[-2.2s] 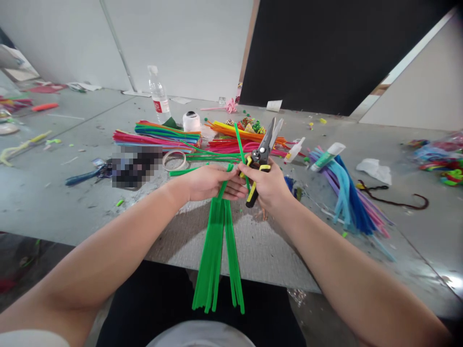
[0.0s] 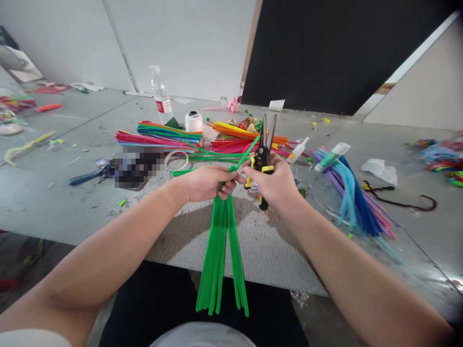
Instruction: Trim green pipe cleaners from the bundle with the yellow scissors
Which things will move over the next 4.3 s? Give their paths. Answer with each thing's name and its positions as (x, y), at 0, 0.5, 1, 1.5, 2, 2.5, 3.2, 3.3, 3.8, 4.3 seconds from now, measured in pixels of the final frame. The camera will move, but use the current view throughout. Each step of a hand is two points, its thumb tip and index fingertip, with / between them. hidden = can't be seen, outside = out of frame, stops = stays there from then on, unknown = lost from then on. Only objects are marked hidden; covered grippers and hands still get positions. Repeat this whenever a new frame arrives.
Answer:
yellow and black scissors: (263, 159) (274, 162) (254, 176) (253, 176) (252, 177) (251, 173) (248, 173) (250, 173) (248, 168) (243, 171)
bunch of short green pipe cleaner pieces: (227, 179) (219, 173) (224, 174) (223, 173) (223, 173) (220, 170) (219, 163) (219, 162) (219, 165) (219, 168)
medium-length green pipe cleaner: (238, 165) (228, 155) (233, 158) (232, 158) (232, 158) hidden hidden hidden hidden hidden
left hand: (242, 173)/(242, 182) (229, 167)/(229, 167) (232, 171)/(232, 175) (232, 171)/(234, 175) (230, 170)/(234, 173) (229, 170)/(229, 171) (237, 164)/(229, 172) (236, 161)/(232, 169) (234, 153)/(234, 162) (229, 155)/(230, 157)
right hand: (244, 166)/(252, 161) (275, 175)/(269, 164) (252, 185)/(254, 181) (253, 185)/(252, 182) (251, 184)/(253, 184) (250, 180)/(254, 181) (243, 182)/(248, 181) (242, 181)/(248, 176) (232, 176)/(236, 172) (231, 182)/(233, 176)

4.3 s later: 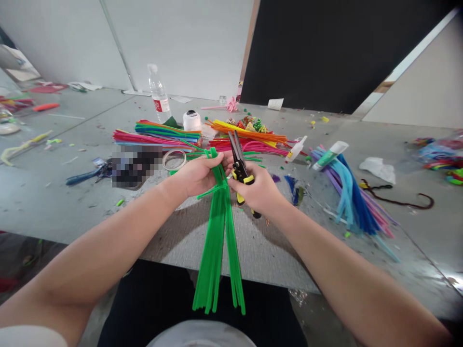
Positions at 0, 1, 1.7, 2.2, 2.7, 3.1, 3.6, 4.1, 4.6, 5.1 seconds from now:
yellow and black scissors: (240, 170) (235, 172) (254, 167) (256, 173) (255, 174) (253, 173) (254, 167) (253, 172) stops
bunch of short green pipe cleaner pieces: (217, 167) (215, 165) (220, 160) (223, 164) (221, 164) (221, 164) (213, 161) (200, 171) (199, 171) (187, 173)
left hand: (226, 154)/(228, 156) (226, 153)/(234, 148) (236, 159)/(238, 169) (235, 164)/(241, 175) (235, 163)/(239, 175) (236, 163)/(239, 176) (222, 163)/(222, 171) (193, 169)/(194, 168) (194, 175)/(192, 173) (202, 156)/(206, 149)
right hand: (229, 181)/(230, 175) (224, 186)/(228, 170) (254, 177)/(252, 168) (253, 181)/(254, 176) (252, 182)/(252, 177) (252, 181)/(255, 180) (252, 175)/(259, 175) (252, 181)/(259, 174) stops

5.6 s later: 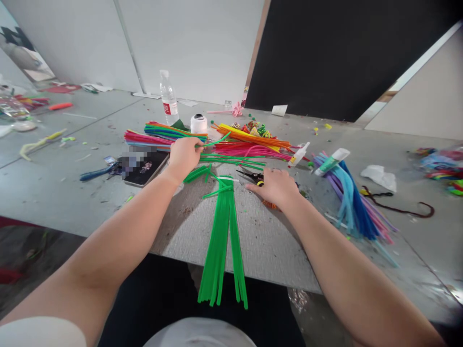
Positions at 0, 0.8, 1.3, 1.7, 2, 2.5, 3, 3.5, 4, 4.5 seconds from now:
yellow and black scissors: (258, 179) (266, 189) stops
long green pipe cleaner: (205, 146) (263, 154) (251, 160) (263, 144) (271, 143) (273, 147) (261, 152) (254, 163) (256, 161) (250, 172)
left hand: (202, 149)/(204, 148) (247, 182)/(250, 175) (243, 188)/(242, 186) (244, 192)/(243, 186) (247, 194)/(244, 186) (247, 196)/(243, 184) (247, 188)/(240, 192) (247, 186)/(241, 190) (248, 186)/(238, 190) (248, 190)/(239, 193)
right hand: (247, 184)/(264, 177) (242, 164)/(251, 174) (233, 182)/(240, 180) (234, 180)/(245, 183) (238, 178)/(246, 180) (240, 174)/(248, 173) (239, 172)/(246, 174) (240, 171)/(244, 171) (242, 172)/(245, 171) (244, 171)/(248, 169)

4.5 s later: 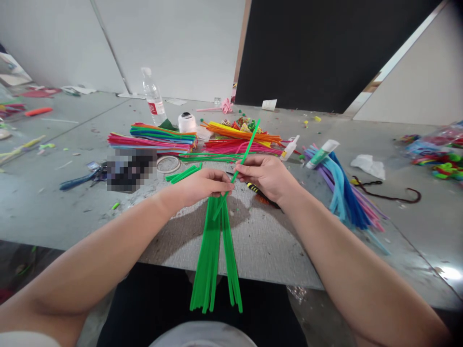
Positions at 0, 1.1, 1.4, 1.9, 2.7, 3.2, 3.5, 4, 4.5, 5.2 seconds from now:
long green pipe cleaner: (238, 169) (240, 168) (239, 169) (227, 182) (222, 184) (223, 188) (225, 187) (220, 185) (217, 188) (216, 190)
left hand: (237, 187)/(229, 191) (239, 188)/(228, 189) (240, 188)/(227, 190) (236, 180)/(233, 190) (234, 173)/(229, 184) (236, 177)/(227, 188) (235, 177)/(229, 188) (235, 175)/(230, 183) (234, 177)/(229, 185) (237, 180)/(230, 190)
right hand: (231, 168)/(237, 166) (236, 159)/(246, 160) (235, 157)/(247, 160) (231, 164)/(240, 165) (230, 167)/(234, 166) (231, 164)/(238, 168) (234, 161)/(239, 165) (232, 163)/(239, 169) (234, 161)/(240, 166) (241, 153)/(251, 157)

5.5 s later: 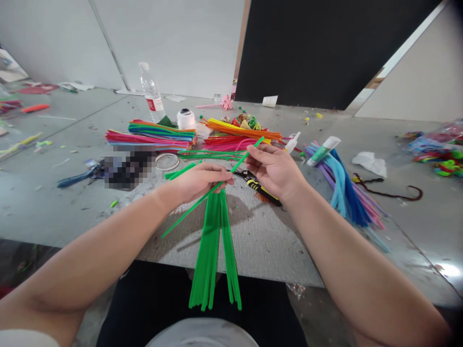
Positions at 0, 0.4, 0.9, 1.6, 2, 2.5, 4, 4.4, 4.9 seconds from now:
yellow and black scissors: (253, 183) (253, 183) (253, 183) (253, 183) (253, 183) (253, 183) (253, 177) (242, 160) (229, 153)
long green pipe cleaner: (216, 187) (227, 172) (262, 148) (241, 158) (239, 164) (236, 163) (181, 105) (179, 125) (169, 136)
short green pipe cleaner piece: hidden hidden hidden (203, 191) hidden hidden (200, 145) (202, 147) (192, 133)
left hand: (235, 175)/(227, 184) (235, 169)/(230, 181) (235, 173)/(224, 186) (218, 170)/(209, 177) (217, 188)/(206, 188) (213, 175)/(205, 178) (203, 140)/(206, 132) (198, 135)/(198, 132) (196, 132)/(196, 124)
right hand: (244, 146)/(253, 152) (237, 153)/(244, 160) (269, 127)/(278, 139) (246, 143)/(254, 152) (242, 152)/(249, 159) (237, 151)/(245, 158) (258, 196)/(267, 182) (242, 173)/(250, 170) (226, 178)/(236, 163)

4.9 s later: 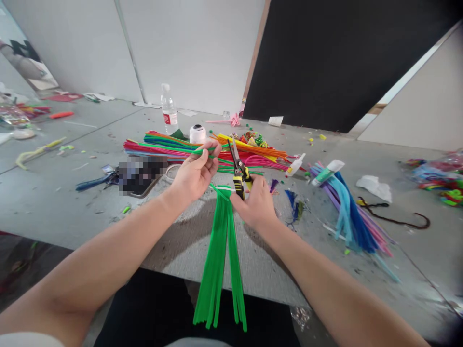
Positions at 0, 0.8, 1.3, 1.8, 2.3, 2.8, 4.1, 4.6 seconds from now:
yellow and black scissors: (239, 171) (240, 173) (238, 172) (234, 174) (230, 175) (231, 175) (233, 176) (244, 175)
long green pipe cleaner: (184, 151) (187, 155) (185, 156) (183, 156) (180, 160) (184, 159) (194, 159) (213, 142)
short green pipe cleaner piece: (207, 150) (209, 155) (208, 154) (205, 157) (200, 161) (200, 161) (206, 159) (216, 168)
left hand: (209, 149)/(210, 142) (211, 153)/(214, 143) (209, 153)/(211, 144) (216, 150)/(216, 151) (220, 153)/(213, 159) (220, 153)/(212, 157) (221, 153)/(213, 156) (225, 180)/(221, 173)
right hand: (234, 193)/(244, 179) (235, 192)/(243, 181) (233, 194)/(239, 185) (231, 196)/(238, 185) (230, 196)/(240, 184) (230, 196)/(241, 183) (231, 195)/(237, 186) (242, 189)/(253, 182)

